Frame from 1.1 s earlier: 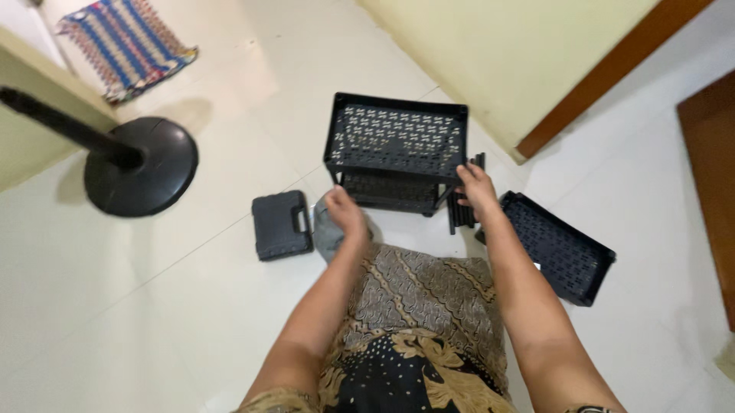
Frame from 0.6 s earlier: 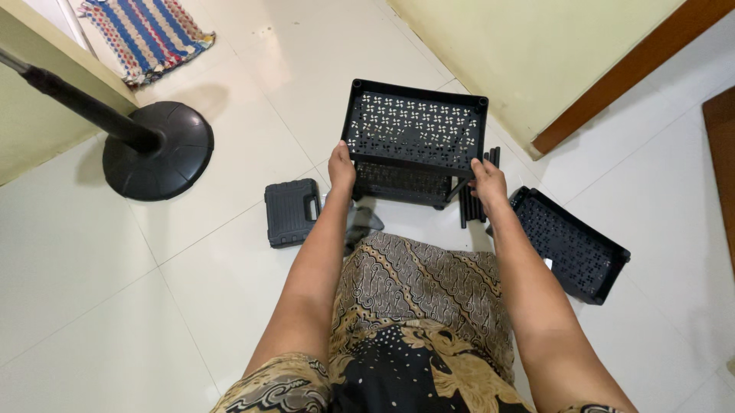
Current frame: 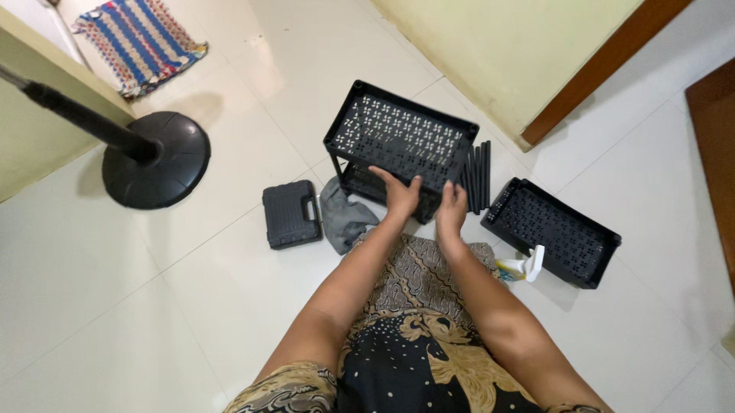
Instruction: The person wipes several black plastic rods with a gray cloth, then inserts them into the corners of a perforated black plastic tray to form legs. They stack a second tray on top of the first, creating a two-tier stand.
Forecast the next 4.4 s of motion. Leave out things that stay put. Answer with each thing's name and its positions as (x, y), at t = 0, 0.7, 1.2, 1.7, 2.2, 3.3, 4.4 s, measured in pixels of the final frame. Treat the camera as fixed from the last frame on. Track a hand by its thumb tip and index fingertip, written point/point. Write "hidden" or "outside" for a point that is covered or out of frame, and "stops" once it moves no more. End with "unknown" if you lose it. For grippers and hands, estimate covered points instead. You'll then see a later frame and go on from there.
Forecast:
black plastic two-tier tray stand: (400, 143) (383, 143) (387, 149) (382, 146) (384, 145) (369, 143) (365, 143)
left hand: (416, 177)/(366, 170) (356, 167)/(335, 138) (429, 206)/(439, 188) (422, 200)/(435, 189) (428, 202)/(425, 197) (341, 198)/(353, 193) (422, 182)/(426, 166)
right hand: (450, 183)/(452, 182) (437, 188)/(437, 172) (431, 200)/(434, 194) (442, 193)/(435, 187) (434, 187)/(431, 196) (444, 174)/(445, 165) (420, 190)/(419, 184)

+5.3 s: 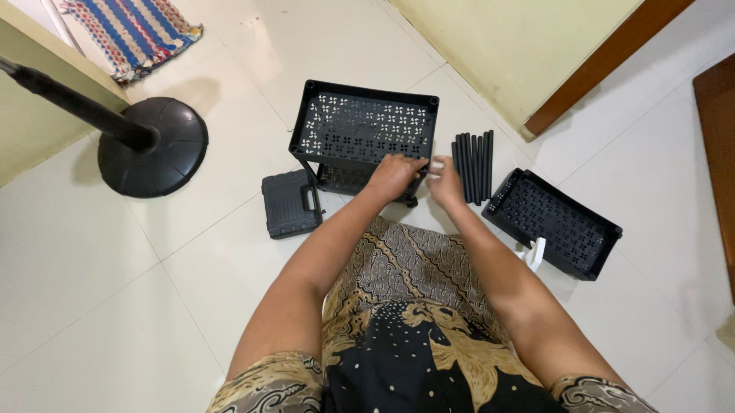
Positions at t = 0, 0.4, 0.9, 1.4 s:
right hand: (429, 179)/(436, 159) (425, 160)/(428, 175) (425, 159)/(422, 173) (420, 180)/(422, 177)

